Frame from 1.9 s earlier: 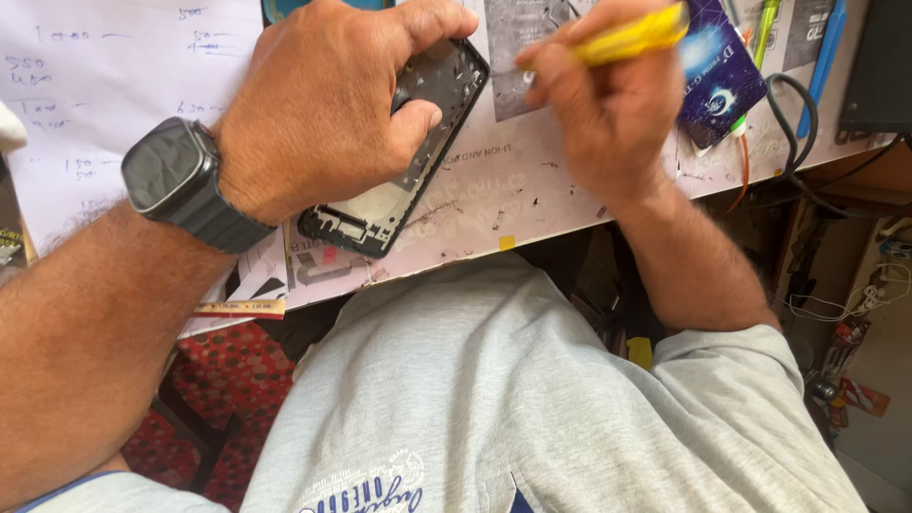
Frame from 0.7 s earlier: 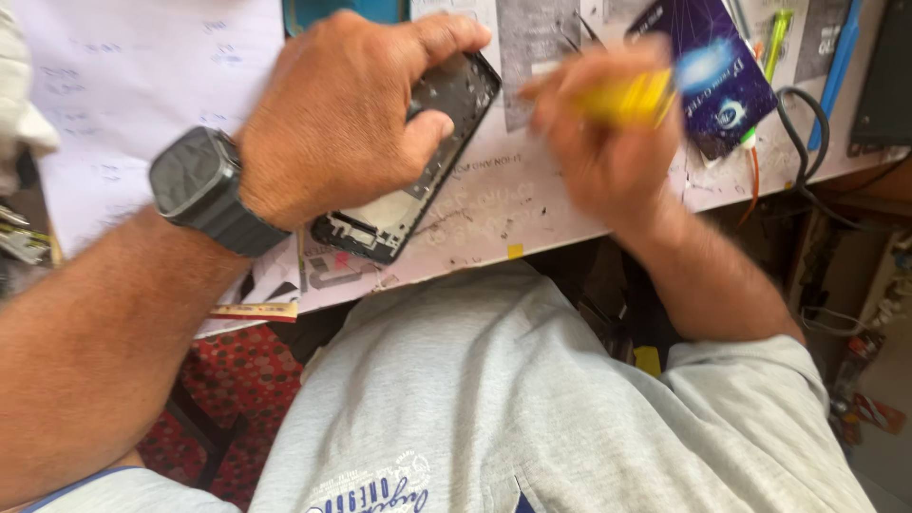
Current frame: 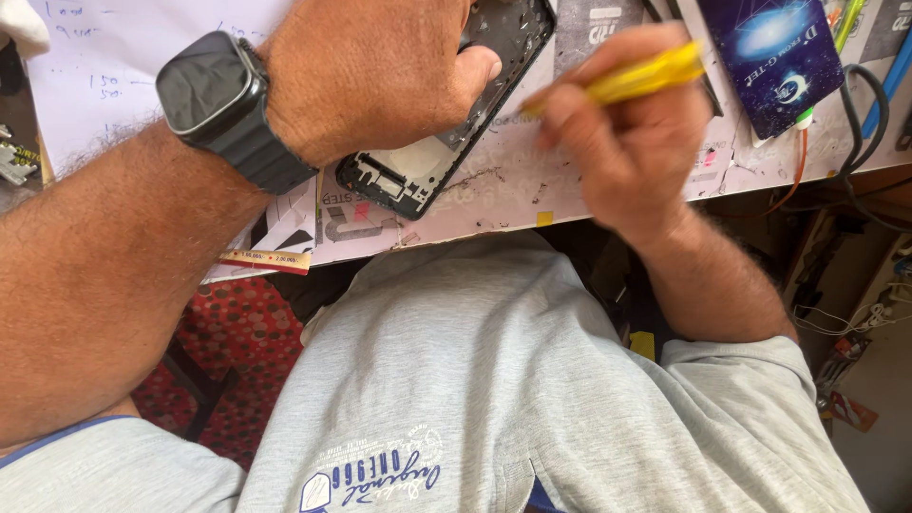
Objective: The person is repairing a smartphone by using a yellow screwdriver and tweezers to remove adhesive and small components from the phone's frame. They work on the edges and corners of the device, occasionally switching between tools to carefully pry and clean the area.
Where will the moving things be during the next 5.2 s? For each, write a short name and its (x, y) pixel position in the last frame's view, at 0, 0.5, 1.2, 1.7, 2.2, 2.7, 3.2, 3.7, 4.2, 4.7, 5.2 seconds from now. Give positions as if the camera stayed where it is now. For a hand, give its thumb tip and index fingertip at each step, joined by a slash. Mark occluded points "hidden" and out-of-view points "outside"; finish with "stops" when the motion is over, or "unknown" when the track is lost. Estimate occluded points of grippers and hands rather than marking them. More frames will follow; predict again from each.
black smartphone frame: (449, 100) (451, 95) (447, 95) (444, 96) (451, 98) (449, 90) (452, 103) (450, 91) (463, 92) (462, 79) (458, 91)
yellow screwdriver: (606, 88) (558, 165) (604, 108) (570, 156) (587, 126) (682, 124) (598, 109) stops
metal tweezers: (670, 21) (670, 21) (670, 21) (670, 21) (670, 21) (670, 21) (679, 3) (733, 170) (810, 65) (797, 75) (773, 108)
left hand: (482, 58)/(449, 31) (490, 53)/(441, 42) (488, 55)/(441, 41) (478, 56)/(448, 29) (480, 53)/(451, 33) (485, 52)/(462, 10) (504, 57)/outside (490, 51)/outside (502, 52)/outside (501, 50)/outside (494, 38)/outside
right hand: (558, 101)/(577, 77) (519, 177)/(535, 136) (568, 116)/(593, 91) (540, 148)/(564, 127) (540, 133)/(571, 108) (582, 115)/(613, 75) (672, 28)/(687, 23) (713, 154)/(651, 116) (748, 85)/(708, 61) (699, 86)/(665, 62) (697, 89)/(728, 53)

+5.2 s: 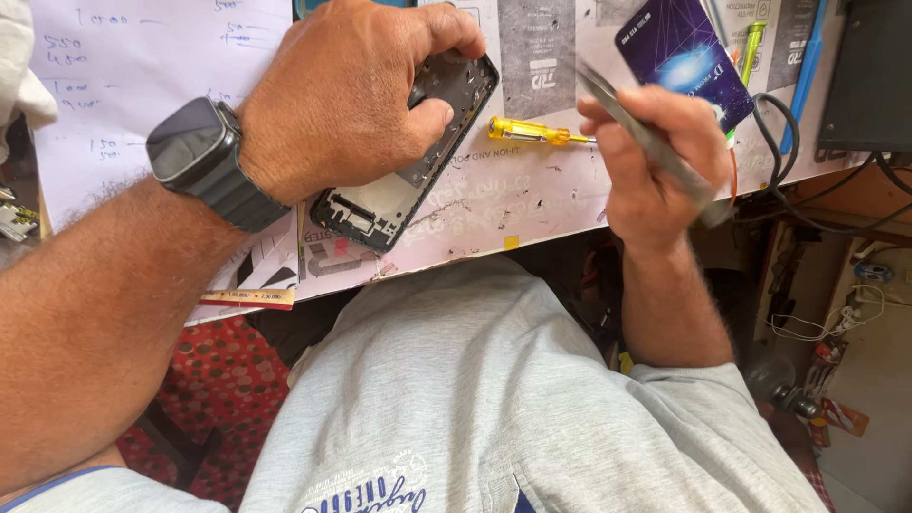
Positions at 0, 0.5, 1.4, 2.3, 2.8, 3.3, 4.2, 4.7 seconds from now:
black smartphone frame: (406, 145) (415, 136) (443, 189) stops
metal tweezers: (651, 143) (721, 121) (762, 183) (803, 228) (824, 230) (827, 219) (853, 238) (811, 222)
left hand: (434, 100)/(467, 47) (435, 118)/(428, 31) (590, 73)/(545, 79) (527, 53)/(515, 31) (578, 42)/(574, 26) outside outside outside
right hand: (612, 128)/(633, 97) (691, 121)/(669, 118) (689, 153)/(672, 149) (717, 195)/(702, 183) (720, 196)/(705, 184) (716, 190)/(703, 177) (730, 199)/(713, 189) (711, 179)/(698, 173)

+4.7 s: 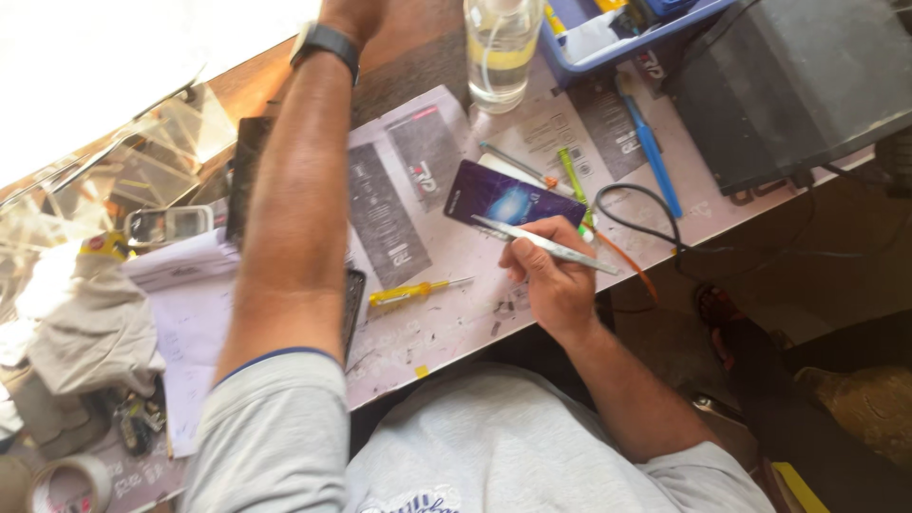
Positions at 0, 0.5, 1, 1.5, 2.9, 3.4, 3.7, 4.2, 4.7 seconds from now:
black smartphone frame: (352, 313) (352, 313) (337, 307) (332, 321) hidden (360, 305) (359, 305) (360, 307) (365, 301)
metal tweezers: (544, 245) (577, 256) (482, 292) (424, 272) (386, 319) (389, 334) (389, 334) (383, 359) (385, 339)
left hand: (390, 35)/(376, 32) (322, 261)/(300, 254) (342, 327)/(287, 297) (326, 324)/(301, 299) unknown
right hand: (523, 241)/(520, 240) (563, 249)/(561, 237) (442, 298)/(447, 278) (396, 291)/(390, 271) (362, 336)/(370, 328) (365, 341)/(371, 337) (367, 344)/(370, 336) (361, 352)/(363, 354) (361, 344)/(365, 340)

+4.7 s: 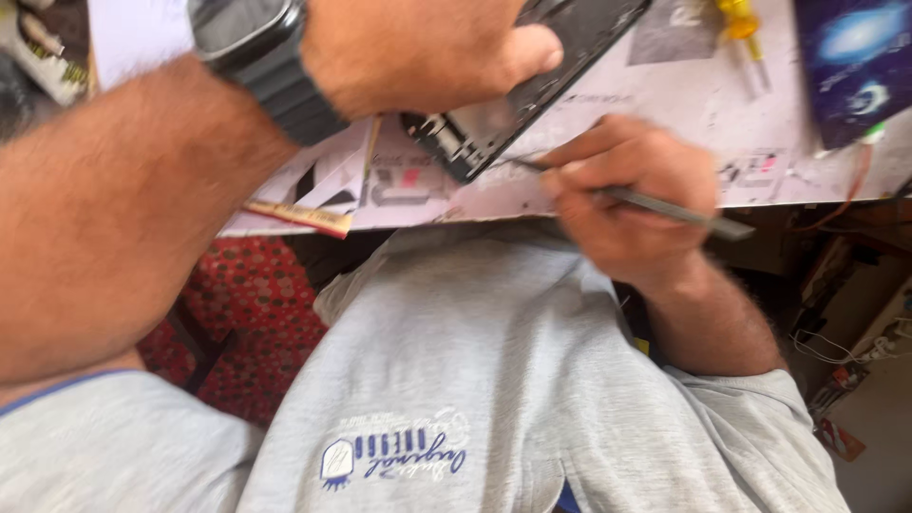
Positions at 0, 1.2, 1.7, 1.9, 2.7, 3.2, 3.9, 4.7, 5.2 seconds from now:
metal tweezers: (630, 197) (620, 208) (589, 240) (635, 210) (627, 217) (624, 211) (641, 199) (716, 133) (674, 167)
left hand: (547, 60)/(493, 26) (549, 69)/(505, 16) (549, 76)/(500, 20) (548, 76)/(503, 17) (551, 73)/(511, 13) (547, 78)/(508, 14) (546, 70)/(522, 1) (541, 74)/outside (545, 76)/outside
right hand: (558, 162)/(584, 169) (556, 171)/(595, 179) (543, 181)/(568, 202) (582, 152)/(604, 181) (559, 169)/(594, 185) (561, 163)/(596, 178) (562, 157)/(599, 168) (630, 96)/(656, 112) (625, 114)/(652, 130)

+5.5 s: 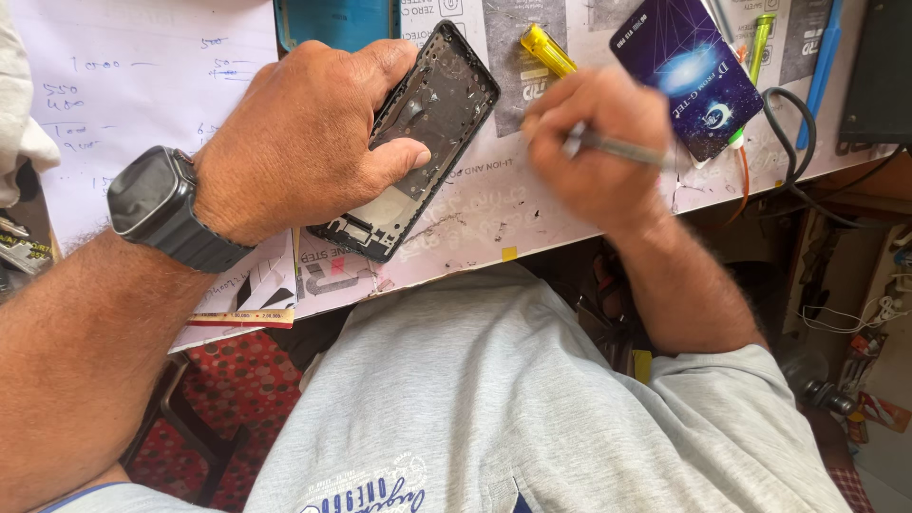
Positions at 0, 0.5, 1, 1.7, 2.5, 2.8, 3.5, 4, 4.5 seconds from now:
black smartphone frame: (409, 143) (410, 145) (408, 151) (419, 154) (421, 160) (419, 158) (419, 160) stops
metal tweezers: (598, 143) (603, 122) (595, 121) (594, 160) (592, 155) (594, 155) (599, 156) (599, 158) (592, 160)
left hand: (419, 154)/(411, 69) (422, 157)/(412, 71) (422, 161)/(403, 98) (431, 214)/(401, 73) (435, 214)/(406, 61) (436, 193)/(406, 66) (432, 194)/(410, 63) stops
right hand: (534, 124)/(551, 134) (546, 98)/(573, 104) (535, 99)/(564, 105) (531, 126)/(561, 130) (535, 123)/(560, 118) (536, 132)/(562, 130) stops

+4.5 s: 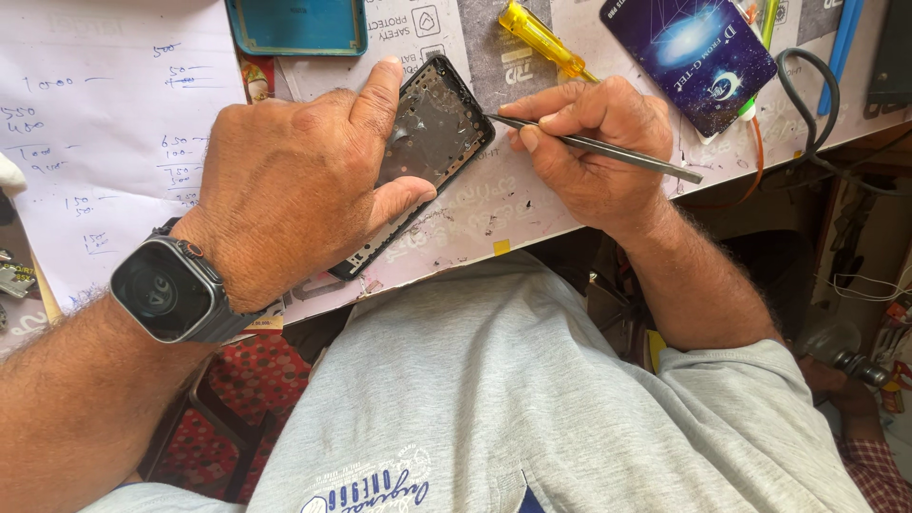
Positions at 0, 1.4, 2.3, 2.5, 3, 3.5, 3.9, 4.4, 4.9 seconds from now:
metal tweezers: (593, 147) (600, 159) (592, 150) (603, 140) (583, 150) (572, 168) (565, 157) (564, 153) (576, 170)
left hand: (424, 199)/(386, 61) (424, 199)/(385, 55) (425, 198)/(386, 55) (427, 199)/(385, 57) (422, 198)/(383, 56) (422, 196)/(381, 54) (426, 191)/(380, 55) (387, 138)/(378, 62) (394, 140)/(385, 64)
right hand: (532, 120)/(561, 119) (539, 130)/(567, 130) (532, 122)/(560, 122) (535, 120)/(566, 116) (520, 131)/(550, 127) (510, 138)/(543, 141) (502, 132)/(540, 134) (506, 142)/(538, 130) (506, 139)/(530, 140)

